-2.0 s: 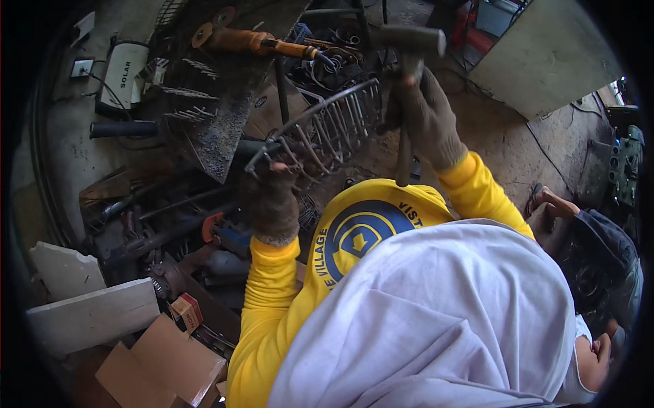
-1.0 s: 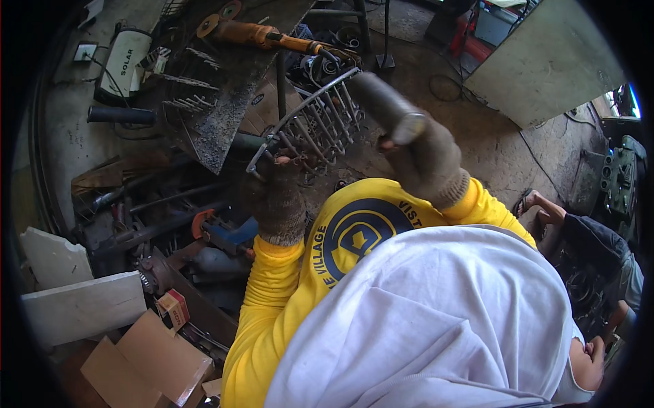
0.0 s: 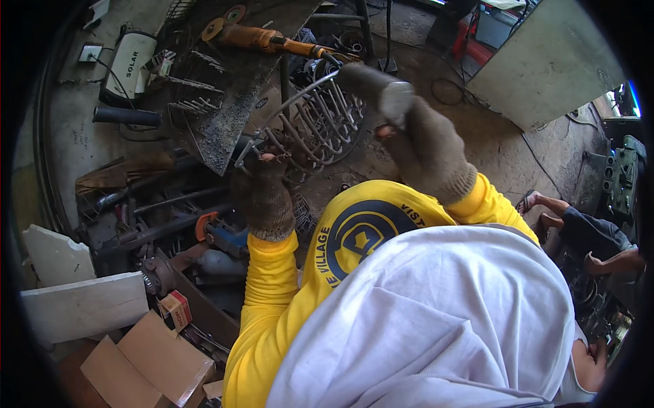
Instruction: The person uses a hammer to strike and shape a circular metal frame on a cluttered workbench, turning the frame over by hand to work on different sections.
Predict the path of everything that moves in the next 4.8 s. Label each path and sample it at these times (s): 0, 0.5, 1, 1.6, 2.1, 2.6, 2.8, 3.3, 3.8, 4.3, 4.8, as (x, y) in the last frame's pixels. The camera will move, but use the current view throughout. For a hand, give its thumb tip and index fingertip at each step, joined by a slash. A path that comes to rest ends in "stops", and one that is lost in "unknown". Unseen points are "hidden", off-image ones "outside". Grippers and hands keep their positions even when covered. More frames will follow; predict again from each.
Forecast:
curved metal wire frame: (309, 120) (297, 120) (314, 132) (320, 137) (320, 136) (326, 139) (326, 142) (343, 140) (345, 138) (333, 145) (278, 169)
metal hammer: (378, 93) (399, 95) (425, 82) (431, 75) (423, 67) (412, 71) (412, 74) (452, 80) (427, 74) (403, 76) (344, 107)
left hand: (275, 161)/(269, 150) (250, 160)/(245, 154) (228, 170)/(247, 154) (232, 171)/(245, 157) (239, 165)/(253, 153) (232, 163)/(256, 155) (230, 168)/(254, 157) (261, 151)/(261, 135) (259, 160)/(277, 140) (268, 167)/(277, 149) (243, 206)/(240, 194)
right hand: (379, 134)/(388, 104) (392, 137)/(398, 109) (415, 114)/(411, 101) (411, 105)/(412, 96) (400, 99)/(403, 85) (400, 101)/(397, 86) (401, 109)/(397, 95) (418, 131)/(426, 86) (418, 106)/(408, 86) (397, 104)/(392, 90) (340, 145)/(337, 117)

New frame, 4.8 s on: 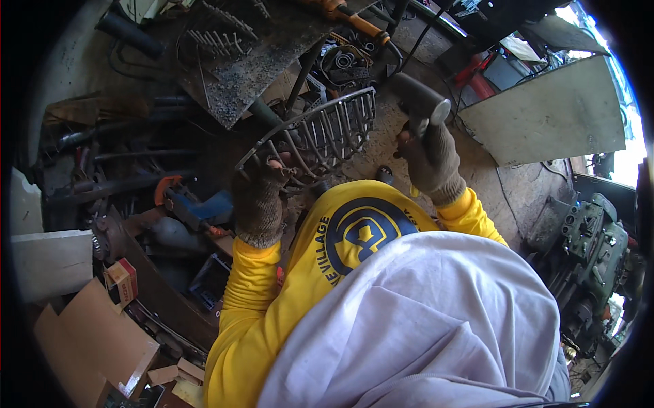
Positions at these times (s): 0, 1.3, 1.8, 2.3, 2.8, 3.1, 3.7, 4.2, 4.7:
curved metal wire frame: (317, 138) (273, 134) (278, 133) (264, 134) (268, 135) (272, 141) (265, 131) (287, 142) (292, 154)
metal hammer: (419, 100) (351, 126) (492, 227) (367, 129) (339, 133) (350, 125) (367, 108) (402, 87) (391, 101)
left hand: (265, 170)/(259, 155) (244, 167)/(243, 153) (248, 167)/(247, 154) (201, 169)/(209, 143) (210, 165)/(223, 151) (225, 169)/(224, 153) (200, 162)/(207, 144) (201, 160)/(220, 135) (211, 154)/(223, 114)
right hand: (404, 133)/(405, 106) (347, 162)/(356, 140) (350, 163)/(361, 139) (356, 165)/(364, 153) (334, 171)/(345, 149) (343, 168)/(349, 148) (360, 146)/(358, 140) (396, 109)/(380, 108) (380, 137)/(377, 128)

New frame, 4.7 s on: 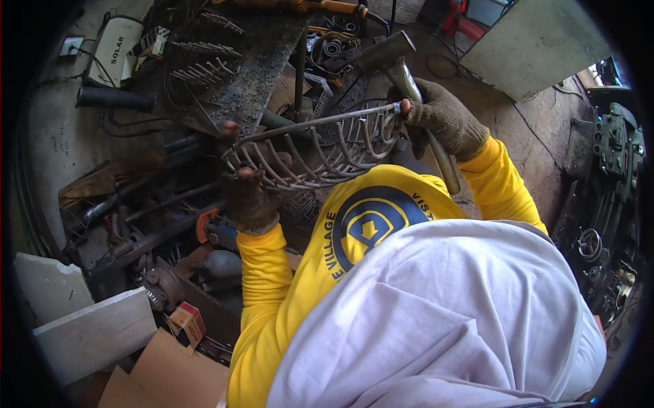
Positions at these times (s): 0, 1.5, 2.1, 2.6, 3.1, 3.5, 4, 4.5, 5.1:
curved metal wire frame: (319, 150) (384, 98) (384, 103) (378, 97) (386, 102) (380, 88) (382, 97) (370, 81) (375, 84)
metal hammer: (395, 67) (456, 54) (416, 82) (446, 92) (417, 78) (432, 85) (419, 80) (425, 76) (553, 101)
left hand: (238, 175)/(236, 135) (355, 94)/(342, 107) (357, 92)/(344, 104) (354, 89)/(336, 105) (361, 88)/(343, 108) (353, 88)/(336, 106) (349, 86)/(333, 107) (347, 94)/(332, 111) (348, 85)/(329, 105)
right hand: (399, 106)/(392, 99) (444, 80)/(437, 68) (437, 114)/(426, 92) (449, 119)/(445, 99) (438, 108)/(434, 92) (441, 123)/(439, 105) (433, 112)/(430, 93) (446, 109)/(440, 96) (446, 108)/(442, 89)

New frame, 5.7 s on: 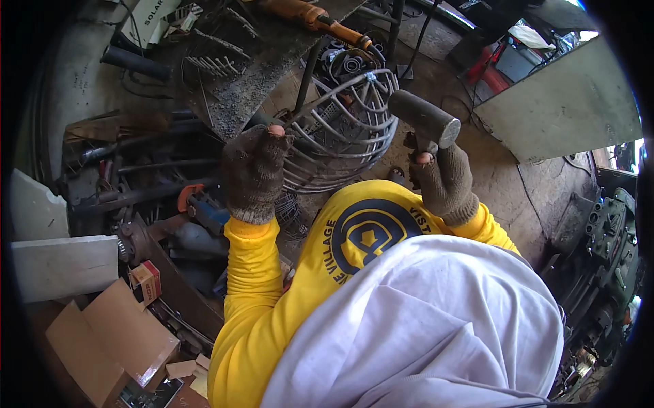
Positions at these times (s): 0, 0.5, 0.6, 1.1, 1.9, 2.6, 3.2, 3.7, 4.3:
curved metal wire frame: (339, 131) (344, 128) (346, 128) (356, 135) (364, 146) (342, 132) (334, 130) (341, 135) (345, 130)
metal hammer: (424, 120) (437, 106) (444, 101) (451, 72) (436, 76) (384, 121) (409, 117) (420, 107) (445, 102)
left hand: (279, 123)/(277, 136) (276, 132)/(273, 141) (271, 132)/(270, 141) (278, 132)/(274, 141) (313, 142)/(310, 140) (310, 135)/(300, 137) (299, 127)/(286, 136) (287, 133)/(282, 141) (273, 131)/(272, 141)
right hand: (419, 154)/(416, 133) (425, 145)/(419, 126) (426, 140)/(423, 121) (443, 98)/(430, 87) (424, 102)/(418, 94) (390, 158)/(398, 137) (398, 159)/(403, 137) (413, 140)/(409, 126) (434, 130)/(428, 127)

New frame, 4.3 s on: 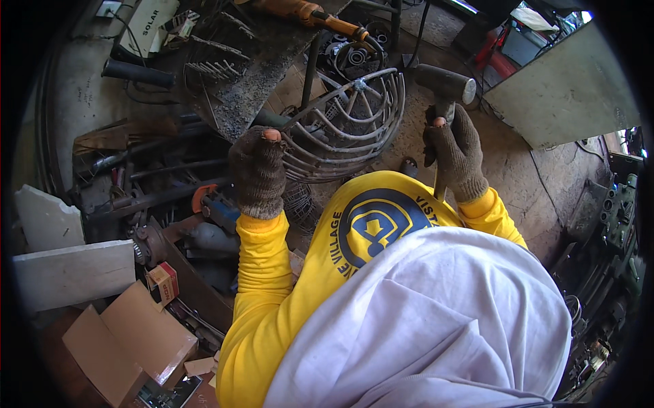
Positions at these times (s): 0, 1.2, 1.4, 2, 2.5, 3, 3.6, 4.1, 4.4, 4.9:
curved metal wire frame: (344, 124) (344, 131) (346, 132) (350, 126) (351, 134) (354, 125) (358, 114) (356, 107) stops
metal hammer: (446, 89) (442, 87) (442, 83) (438, 62) (429, 57) (441, 53) (462, 82) (558, 164) (415, 103) (539, 147)
left hand: (272, 131)/(273, 141) (259, 143)/(262, 138) (257, 141)/(266, 136) (270, 129)/(274, 132) (270, 134)/(267, 127) (269, 130)/(275, 100) (297, 110)/(301, 120) (306, 109)/(301, 119) (303, 106)/(293, 122) (304, 102)/(298, 117)
right hand: (436, 119)/(430, 116) (435, 116)/(426, 109) (430, 114)/(425, 102) (426, 85)/(422, 75) (425, 79)/(414, 73) (436, 83)/(427, 72) (437, 111)/(434, 87) (424, 141)/(419, 111) (406, 139)/(410, 110) (433, 143)/(425, 108)

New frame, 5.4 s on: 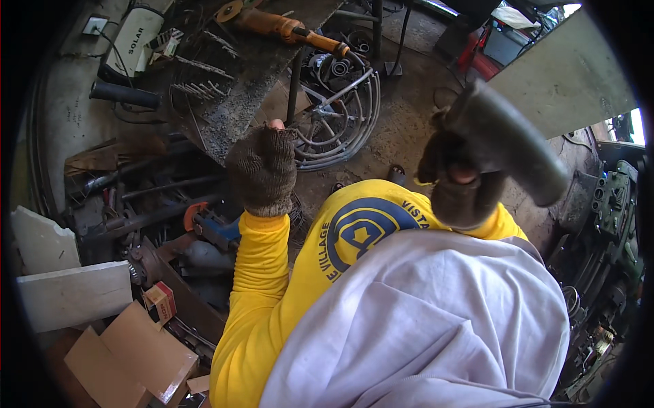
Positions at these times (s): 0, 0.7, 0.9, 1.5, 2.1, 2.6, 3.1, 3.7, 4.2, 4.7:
curved metal wire frame: (335, 117) (324, 122) (321, 114) (326, 126) (340, 126) (341, 132) (351, 140) (364, 148) (353, 128) (345, 119)
metal hammer: (508, 143) (375, 119) (452, 114) (424, 105) (436, 87) (419, 83) (437, 71) (425, 72) (432, 97) (432, 129)
left hand: (281, 120)/(276, 137) (271, 124)/(268, 142) (268, 120)/(267, 139) (233, 128)/(252, 142) (248, 130)/(256, 130) (256, 151)/(245, 139) (293, 138)/(288, 148) (309, 152)/(304, 145) (318, 139)/(311, 146) (313, 129)/(302, 139)
right hand: (411, 157)/(411, 120) (385, 147)/(380, 121) (405, 153)/(403, 121) (414, 137)/(408, 119) (416, 121)/(418, 110) (405, 107)/(404, 105) (413, 95)/(414, 82) (417, 103)/(411, 87) (409, 124)/(407, 97) (411, 161)/(403, 129)

